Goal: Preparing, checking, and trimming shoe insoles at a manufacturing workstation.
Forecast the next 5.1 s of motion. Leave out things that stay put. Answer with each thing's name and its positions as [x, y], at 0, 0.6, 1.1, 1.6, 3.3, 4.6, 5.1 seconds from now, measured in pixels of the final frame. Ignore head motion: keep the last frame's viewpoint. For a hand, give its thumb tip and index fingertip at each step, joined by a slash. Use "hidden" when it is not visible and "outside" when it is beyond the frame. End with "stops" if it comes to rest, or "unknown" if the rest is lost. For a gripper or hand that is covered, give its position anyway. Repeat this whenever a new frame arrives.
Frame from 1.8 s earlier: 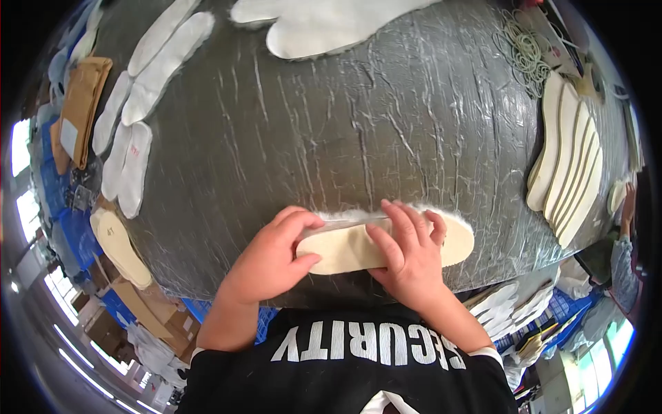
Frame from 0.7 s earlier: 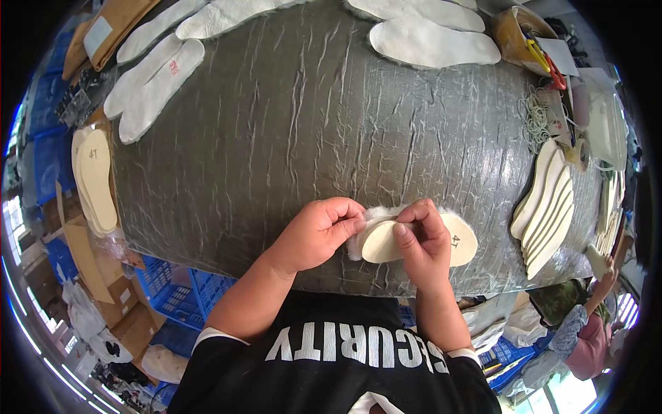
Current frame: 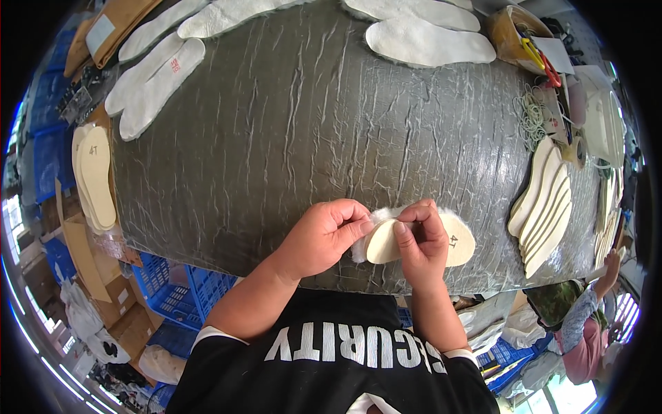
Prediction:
cream insole with white fleece lining: [412, 238] [409, 238] [394, 237] [395, 240] [394, 295] [374, 261] [369, 238]
left hand: [369, 223]/[370, 232] [375, 249]/[363, 235] [335, 242]/[332, 227] [361, 248]/[356, 225] [353, 265]/[353, 263] [353, 248]/[350, 239] [323, 256]/[339, 215]
right hand: [390, 226]/[399, 222] [386, 233]/[397, 233] [385, 234]/[401, 205] [375, 241]/[380, 226] [388, 264]/[375, 264] [372, 256]/[380, 246] [343, 271]/[352, 228]

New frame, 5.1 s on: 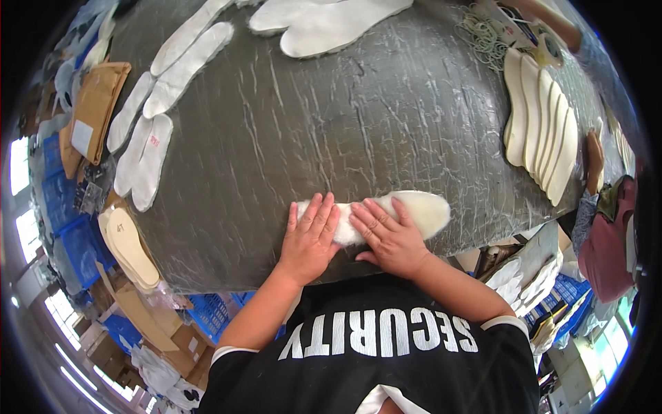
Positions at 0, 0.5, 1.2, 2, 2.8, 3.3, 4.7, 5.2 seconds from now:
cream insole with white fleece lining: [367, 219] [362, 217] [369, 222] [146, 234] [138, 248] stops
white fleece liner with red stamp: [151, 160] [151, 160] [151, 160] [151, 160] [265, 182] [327, 185] [404, 205] [400, 205]
left hand: [339, 249]/[336, 207] [336, 223]/[329, 204] [337, 235]/[340, 222] [161, 269]/[152, 266] [263, 172]/[263, 168] [313, 183]/[316, 180] [419, 200]/[430, 191] [412, 199]/[433, 190]
right hand: [359, 257]/[352, 216] [363, 251]/[359, 239] [367, 256]/[360, 246] [400, 220]/[397, 210] [351, 244]/[363, 211] [391, 192]/[395, 180] [434, 178]/[436, 177] [435, 183]/[437, 181]

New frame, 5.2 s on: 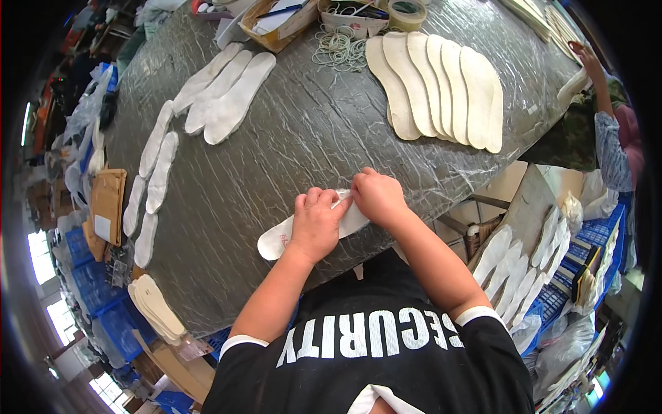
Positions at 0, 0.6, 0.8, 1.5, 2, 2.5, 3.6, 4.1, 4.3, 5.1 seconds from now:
white fleece liner with red stamp: [316, 223] [322, 222] [315, 234] [323, 231] [323, 231] [323, 231] [355, 208] [355, 208] [354, 208] [362, 212]
cream foam insole marked 4T: [482, 97] [482, 97] [482, 97] [482, 99] [486, 85] [395, 143] [328, 230] stops
left hand: [331, 215]/[350, 200] [337, 207]/[351, 191] [335, 208]/[349, 192] [329, 190]/[328, 190] [436, 164]/[448, 138] [362, 82]/[420, 99] [310, 266]/[302, 235] [310, 264]/[303, 232] [311, 263]/[304, 230] [312, 260]/[304, 226]
right hand: [356, 193]/[359, 190] [361, 187]/[366, 190] [365, 195]/[369, 195] [476, 153]/[489, 136] [509, 113]/[502, 112] [403, 234]/[405, 222] [373, 235]/[366, 221] [371, 232]/[363, 220] [370, 232]/[362, 221] [377, 234]/[370, 222]

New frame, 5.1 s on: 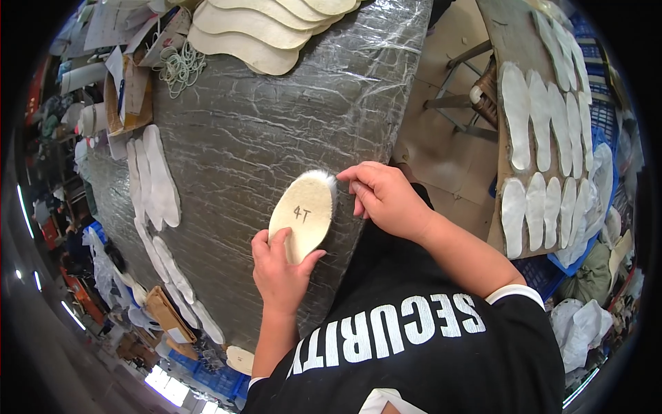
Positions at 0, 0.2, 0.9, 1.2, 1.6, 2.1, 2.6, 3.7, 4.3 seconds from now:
white fleece liner with red stamp: [325, 176] [325, 175] [306, 245] [299, 272] [287, 259] [278, 268] [273, 268] [263, 257] [282, 255]
cream foam insole marked 4T: [302, 219] [304, 218] [304, 234] [309, 230] [306, 239] [304, 241] [300, 239] [296, 236] [304, 242]
left hand: [320, 255]/[285, 233] [323, 254]/[286, 232] [283, 285]/[272, 272] [269, 275]/[271, 268] [291, 263]/[296, 259] [287, 262]/[285, 254] [278, 259]/[277, 250] [271, 264]/[277, 247] [304, 268]/[296, 270]
right hand: [356, 186]/[339, 181] [350, 196]/[338, 181] [328, 247]/[296, 212] [287, 272]/[282, 264] [302, 267]/[291, 265] [291, 253]/[288, 250] [294, 241]/[291, 238] [290, 232]/[281, 230] [304, 248]/[275, 231]

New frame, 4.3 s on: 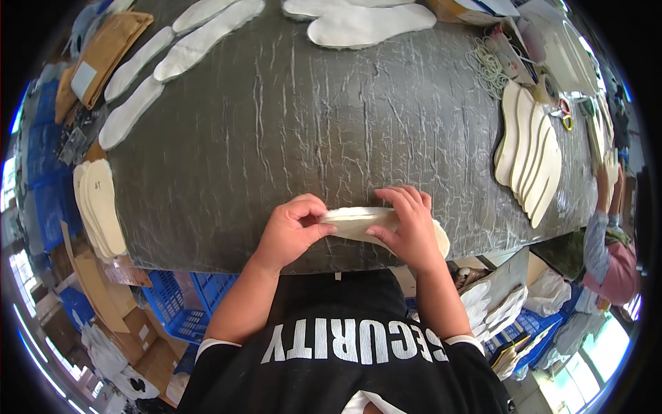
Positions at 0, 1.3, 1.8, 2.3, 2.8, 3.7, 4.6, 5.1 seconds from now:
white fleece liner with red stamp: [362, 212] [355, 223] [375, 223] [385, 219] [385, 214] [385, 203] [403, 228] [394, 230]
cream foam insole marked 4T: [381, 228] [361, 233] [372, 235] [380, 231] [382, 230] [378, 229] [392, 237] [365, 249]
left hand: [332, 230]/[327, 223] [314, 241]/[310, 240] [365, 258]/[371, 220] [378, 220]/[372, 226] [377, 218]/[375, 225] [375, 225]/[371, 214] [387, 226]/[382, 225] [375, 240]/[377, 229]
right hand: [368, 227]/[381, 194] [390, 241]/[401, 221] [390, 238]/[397, 228] [376, 238]/[402, 222] [379, 237]/[396, 224] [376, 236]/[406, 209] [392, 240]/[403, 229] [393, 238]/[395, 228]

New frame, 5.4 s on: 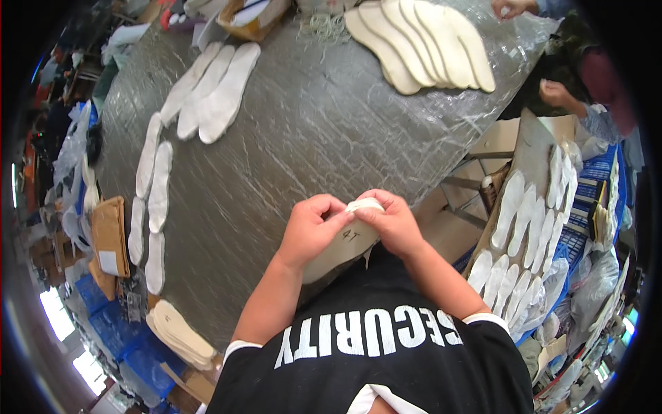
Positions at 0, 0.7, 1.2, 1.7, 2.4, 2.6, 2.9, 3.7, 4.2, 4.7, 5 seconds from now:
white fleece liner with red stamp: [359, 204] [387, 159] [389, 123] [389, 93] [468, 104] [480, 121] [468, 120] [398, 147] [383, 189] [380, 211] [383, 216]
cream foam insole marked 4T: [339, 246] [389, 189] [419, 131] [395, 104] [474, 112] [484, 130] [475, 128] [413, 165] [393, 224] [376, 260] [377, 264]
red and yellow handled scissors: outside outside outside outside outside outside outside [337, 185] [312, 264] [317, 291] [325, 290]
left hand: [347, 216]/[344, 216] [386, 151]/[391, 151] [413, 113]/[414, 119] [364, 117]/[361, 110] outside outside outside [316, 204]/[325, 191] [329, 259]/[299, 233] [320, 274]/[299, 229] [325, 277]/[315, 230]
right hand: [353, 212]/[350, 203] [411, 159]/[406, 147] [442, 98]/[438, 90] [414, 101]/[413, 90] [494, 105]/[490, 92] [505, 122]/[500, 111] [492, 120]/[487, 107] [434, 137]/[424, 117] [408, 192]/[404, 164] [386, 237]/[384, 207] [391, 242]/[387, 213]

